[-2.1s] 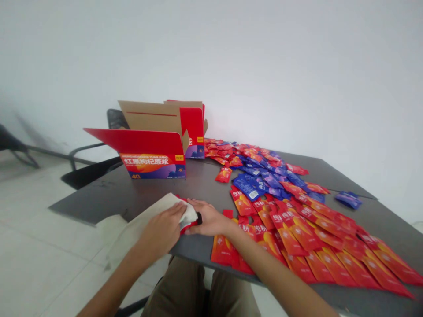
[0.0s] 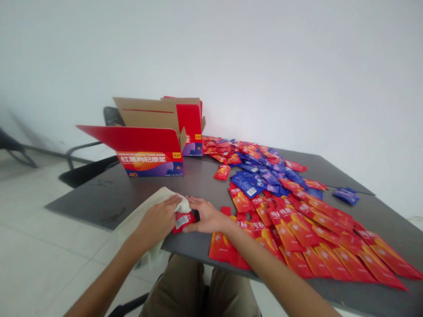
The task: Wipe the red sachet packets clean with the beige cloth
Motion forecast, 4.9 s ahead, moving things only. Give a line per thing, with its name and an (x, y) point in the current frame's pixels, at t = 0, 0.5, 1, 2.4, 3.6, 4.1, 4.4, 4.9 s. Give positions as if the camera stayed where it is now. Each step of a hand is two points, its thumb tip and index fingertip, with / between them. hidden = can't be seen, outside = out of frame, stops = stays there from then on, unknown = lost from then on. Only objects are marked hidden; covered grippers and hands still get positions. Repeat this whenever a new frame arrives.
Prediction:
beige cloth: (137, 220) (138, 225) (140, 227) (116, 213) (114, 212) (116, 210) (116, 207) (114, 213)
red sachet: (184, 219) (186, 218) (181, 200) (206, 187) hidden hidden hidden hidden
red sachet: hidden hidden hidden hidden hidden hidden (244, 149) (225, 160)
left hand: (171, 213)/(182, 202) (173, 218)/(186, 205) (174, 223)/(189, 208) (143, 203)/(152, 192) stops
right hand: (182, 235)/(178, 204) (182, 235)/(178, 206) (183, 235)/(178, 205) (215, 189)/(215, 189) (297, 172)/(294, 167) (245, 152)/(243, 148) (249, 151)/(247, 149) (226, 165)/(221, 160)

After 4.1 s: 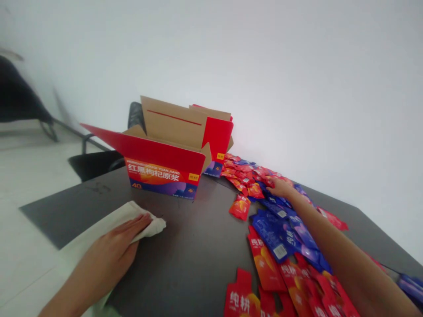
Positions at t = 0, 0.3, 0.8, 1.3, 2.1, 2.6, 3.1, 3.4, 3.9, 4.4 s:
beige cloth: (99, 236) (100, 233) (95, 243) (95, 246) (105, 260) (134, 261) (138, 269) (133, 264) (128, 253) (131, 252)
red sachet: hidden (267, 181) (250, 196) (205, 233) (195, 246) (202, 229) (197, 234) (195, 237) (196, 223) (195, 240)
left hand: (135, 237)/(150, 218) (135, 239)/(151, 218) (135, 238)/(151, 218) (134, 239)/(154, 221) (165, 234)/(183, 219) (189, 267)/(210, 247) (190, 242)/(208, 237) (188, 239)/(205, 231) (187, 247)/(206, 234) (188, 238)/(204, 227)
right hand: (270, 186)/(267, 180) (275, 185)/(271, 181) (251, 204)/(244, 193) (190, 229)/(198, 215) (192, 268)/(193, 231) (192, 272)/(191, 235) (195, 249)/(197, 219) (190, 251)/(189, 218) (190, 261)/(189, 221) (190, 259)/(188, 223)

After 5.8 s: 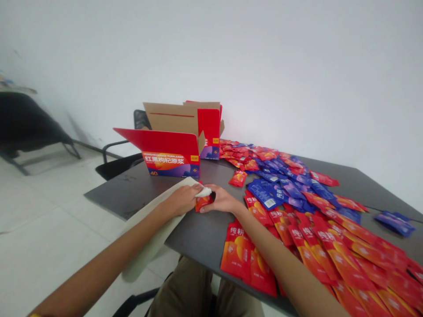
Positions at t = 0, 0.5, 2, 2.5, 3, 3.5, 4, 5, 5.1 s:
red sachet: (204, 201) (203, 189) (204, 200) (204, 202) (204, 190) (204, 187) (205, 201) (204, 201) (203, 188)

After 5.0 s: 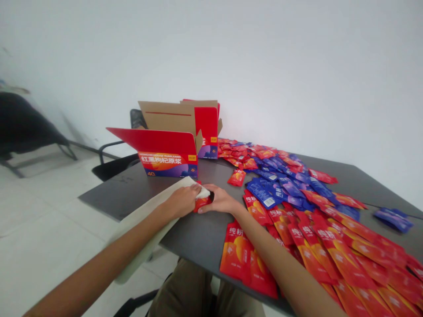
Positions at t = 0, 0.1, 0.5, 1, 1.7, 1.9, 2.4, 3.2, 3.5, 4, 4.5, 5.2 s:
red sachet: (202, 201) (201, 188) (201, 195) (202, 187) (203, 199) (203, 198) (202, 200) (202, 200) (202, 186) (202, 200) (201, 200) (202, 197)

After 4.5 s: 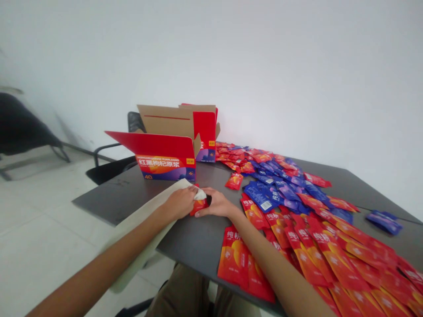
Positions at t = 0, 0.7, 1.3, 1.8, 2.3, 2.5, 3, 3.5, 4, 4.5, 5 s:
red sachet: (199, 204) (200, 201) (198, 192) (199, 189) (199, 200) (198, 205) (199, 190) (199, 203) (198, 204) (198, 191) (200, 189)

